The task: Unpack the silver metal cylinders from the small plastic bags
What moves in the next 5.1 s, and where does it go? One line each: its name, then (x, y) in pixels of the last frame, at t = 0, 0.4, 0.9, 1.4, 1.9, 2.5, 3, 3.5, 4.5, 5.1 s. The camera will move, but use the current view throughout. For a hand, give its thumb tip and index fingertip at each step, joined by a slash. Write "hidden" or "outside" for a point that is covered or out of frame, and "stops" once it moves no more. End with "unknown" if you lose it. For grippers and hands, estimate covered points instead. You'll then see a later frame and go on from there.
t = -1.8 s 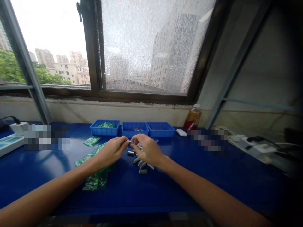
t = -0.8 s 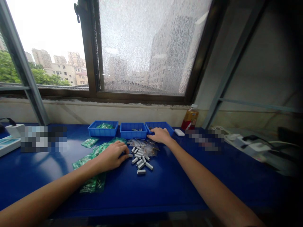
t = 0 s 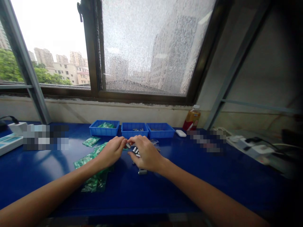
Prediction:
silver metal cylinder: (128, 145) (130, 143) (140, 131) hidden hidden hidden hidden hidden hidden hidden
silver metal cylinder: hidden hidden hidden (131, 153) (130, 143) (131, 143) (143, 129) hidden hidden hidden
silver metal cylinder: hidden hidden hidden hidden hidden hidden hidden (129, 150) (130, 143) (131, 142)
left hand: (126, 140)/(126, 147) (130, 146)/(130, 143) (133, 153)/(132, 150) (129, 151)/(128, 152) (128, 142)/(128, 144) (130, 144)/(129, 145) (134, 153)/(138, 150) (127, 152)/(125, 151) (127, 143)/(129, 143) (130, 143)/(130, 147)
right hand: (130, 153)/(128, 145) (134, 143)/(131, 143) (142, 133)/(142, 133) (146, 133)/(144, 131) (132, 147)/(131, 144) (131, 144)/(132, 144) (143, 131)/(145, 132) (142, 142)/(137, 142) (131, 146)/(131, 145) (134, 142)/(134, 141)

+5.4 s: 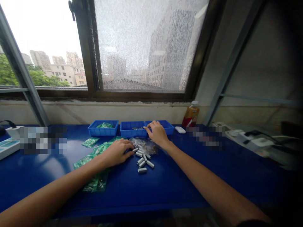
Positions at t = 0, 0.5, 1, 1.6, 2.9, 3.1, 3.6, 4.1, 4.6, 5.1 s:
silver metal cylinder: hidden hidden hidden hidden hidden (132, 147) (128, 140) (132, 140) (129, 139) (142, 126)
left hand: (135, 152)/(136, 150) (128, 144)/(128, 147) (129, 144)/(130, 140) (127, 139)/(127, 146) (130, 150)/(131, 148) (130, 150)/(131, 148) (127, 135)/(129, 144) (127, 144)/(135, 142) (128, 136)/(129, 143) (126, 144)/(125, 141)
right hand: (146, 127)/(148, 128) (137, 136)/(137, 133) (131, 142)/(134, 143) (132, 143)/(132, 141) (132, 155)/(136, 152) (133, 151)/(135, 150) (132, 142)/(132, 143) (131, 137)/(134, 147) (135, 139)/(130, 138) (146, 128)/(142, 123)

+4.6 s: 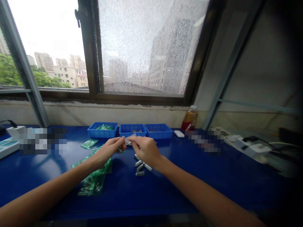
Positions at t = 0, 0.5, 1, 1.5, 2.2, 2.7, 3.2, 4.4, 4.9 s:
silver metal cylinder: (127, 142) (140, 129) hidden hidden hidden hidden hidden hidden hidden
small green plastic bag: hidden (120, 147) (122, 143) (127, 137) (126, 135) (108, 120) (104, 128) stops
left hand: (126, 139)/(127, 146) (124, 146)/(123, 144) (118, 143)/(116, 142) (127, 144)/(128, 144) (127, 144)/(128, 145) (108, 121)/(107, 122) (110, 151)/(115, 144) (131, 165)/(136, 159) (128, 157)/(131, 154)
right hand: (133, 142)/(128, 140) (144, 131)/(141, 125) (135, 139)/(136, 135) (132, 139)/(129, 139) (131, 137)/(127, 140) (130, 145)/(127, 140) (129, 151)/(127, 145) (132, 155)/(126, 154) (139, 140)/(137, 141)

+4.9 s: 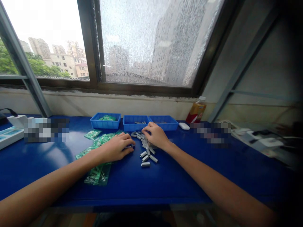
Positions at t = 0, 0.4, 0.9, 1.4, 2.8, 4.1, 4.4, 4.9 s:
small clear plastic bag: (143, 135) (134, 133) (134, 131) (134, 132) hidden hidden hidden hidden
small clear plastic bag: hidden hidden hidden hidden (148, 141) (136, 133) (135, 131) (133, 134)
left hand: (133, 149)/(136, 145) (132, 132)/(131, 134) (135, 138)/(135, 140) (131, 134)/(133, 132) (125, 140)/(135, 143) (131, 136)/(132, 136) (132, 132)/(134, 138) (129, 132)/(130, 134)
right hand: (144, 131)/(142, 133) (137, 140)/(132, 140) (138, 134)/(134, 136) (139, 135)/(138, 129) (147, 136)/(145, 131) (138, 127)/(137, 140) (139, 134)/(136, 133) (134, 135)/(132, 138)

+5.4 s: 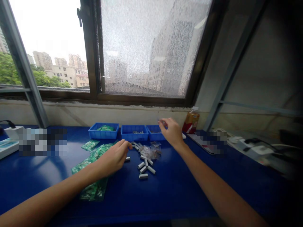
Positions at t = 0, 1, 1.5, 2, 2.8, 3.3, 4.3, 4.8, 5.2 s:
small clear plastic bag: hidden (149, 138) (132, 149) (134, 144) (130, 143) (152, 124) hidden hidden hidden
left hand: (126, 150)/(132, 150) (132, 157)/(136, 158) (128, 139)/(131, 150) (127, 146)/(131, 146) (128, 141)/(128, 144) (132, 156)/(135, 151) (130, 142)/(132, 152) (134, 148)/(132, 152) (127, 145)/(133, 144)
right hand: (160, 123)/(161, 121) (151, 140)/(148, 134) (137, 152)/(133, 157) (139, 137)/(134, 152) (134, 150)/(130, 153) (157, 125)/(156, 127) (140, 144)/(138, 147) (139, 149)/(136, 153) (135, 142)/(135, 150)

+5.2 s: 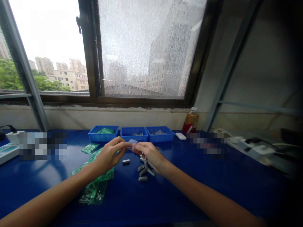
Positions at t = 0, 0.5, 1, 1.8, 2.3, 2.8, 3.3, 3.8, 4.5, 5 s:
small clear plastic bag: (133, 146) (132, 147) (130, 149) (132, 145) (129, 146) (135, 142) (159, 132) hidden hidden hidden
small clear plastic bag: hidden hidden hidden hidden hidden hidden (152, 155) (151, 155) (129, 151) (131, 146)
left hand: (126, 148)/(132, 146) (130, 149)/(131, 152) (130, 146)/(126, 151) (132, 156)/(133, 155) (129, 144)/(125, 151) (130, 154)/(135, 147) (131, 165)/(136, 158) (131, 168)/(136, 162) (128, 143)/(130, 155) (127, 147)/(128, 148)
right hand: (134, 144)/(133, 152) (133, 149)/(137, 149) (137, 152)/(135, 156) (133, 148)/(137, 148) (137, 151)/(134, 154) (138, 141)/(140, 144) (162, 131)/(161, 129) (154, 150)/(155, 151) (135, 153)/(135, 158) (133, 145)/(134, 152)

